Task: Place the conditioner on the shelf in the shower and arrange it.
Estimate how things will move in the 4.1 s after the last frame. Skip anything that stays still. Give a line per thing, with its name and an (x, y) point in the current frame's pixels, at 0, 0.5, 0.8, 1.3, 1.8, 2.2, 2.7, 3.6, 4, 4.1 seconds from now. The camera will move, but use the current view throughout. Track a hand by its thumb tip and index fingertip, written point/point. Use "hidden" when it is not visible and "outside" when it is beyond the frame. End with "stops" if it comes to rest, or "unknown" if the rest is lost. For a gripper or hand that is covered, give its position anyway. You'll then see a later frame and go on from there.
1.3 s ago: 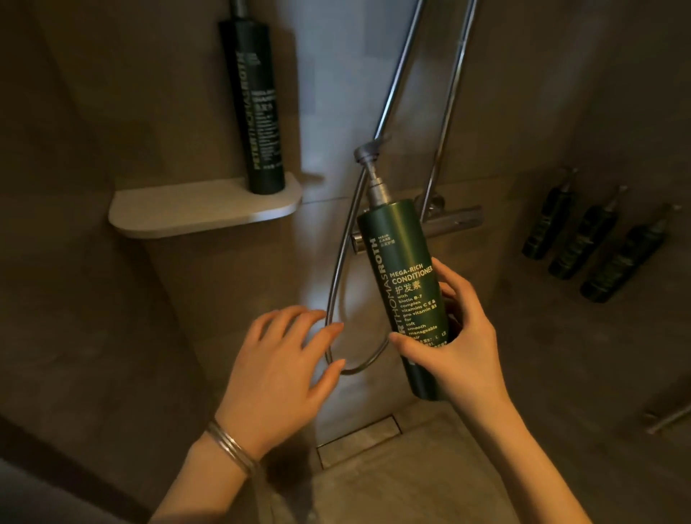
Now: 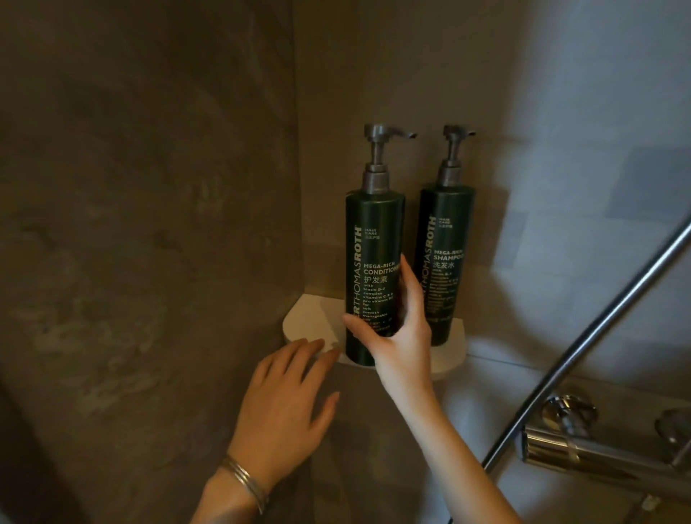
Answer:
dark green conditioner pump bottle: (374, 265) (367, 260) (366, 263) (364, 261) (366, 262) (368, 261) (369, 262) (322, 240) (312, 239) (312, 239)
left hand: (336, 392)/(333, 355) (346, 380)/(338, 325) (385, 348)/(344, 276) (378, 341)/(342, 269) (387, 346)/(336, 273) (385, 343)/(334, 275) (381, 343)/(336, 279) (318, 371)/(329, 331) (316, 369)/(330, 335) (319, 364)/(331, 336)
right hand: (343, 317)/(398, 258) (372, 319)/(375, 283) (414, 278)/(405, 245) (383, 144)/(359, 100) (384, 142)/(348, 108) (376, 140)/(352, 111) (377, 256)/(399, 184) (320, 272)/(329, 238) (309, 270)/(322, 240) (310, 272)/(322, 241)

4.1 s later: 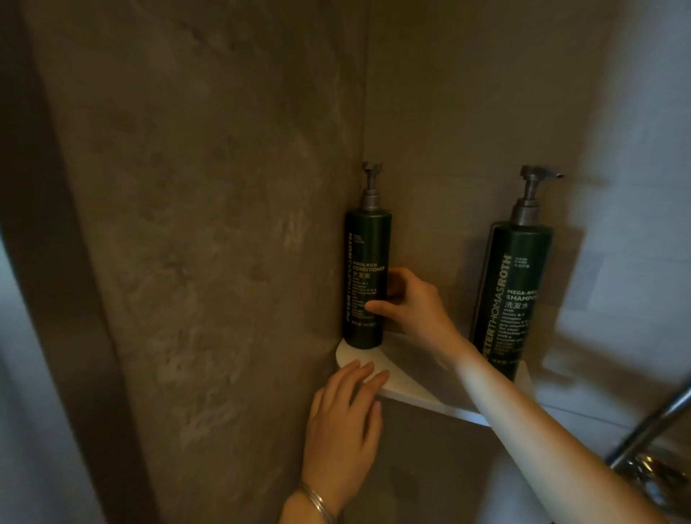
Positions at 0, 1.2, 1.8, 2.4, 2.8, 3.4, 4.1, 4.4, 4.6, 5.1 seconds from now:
dark green shampoo pump bottle: (512, 295) (512, 295) (512, 295) (512, 295) (512, 295) (464, 287) (412, 277) stops
left hand: (377, 402)/(387, 372) (394, 361)/(393, 330) (394, 358)/(390, 329) (392, 371)/(392, 343) (438, 394)/(435, 379) (428, 392)/(427, 373) (396, 370)/(394, 340) (397, 367)/(396, 340) (401, 369)/(401, 338) (405, 373)/(411, 344)
right hand: (367, 304)/(378, 273) (379, 171)/(365, 151) (380, 170)/(366, 155) (453, 240)/(445, 207) (513, 344)/(533, 301) (456, 349)/(468, 299) (405, 332)/(422, 292) (410, 330)/(423, 289) (435, 279)/(445, 245) (441, 179)/(430, 150)

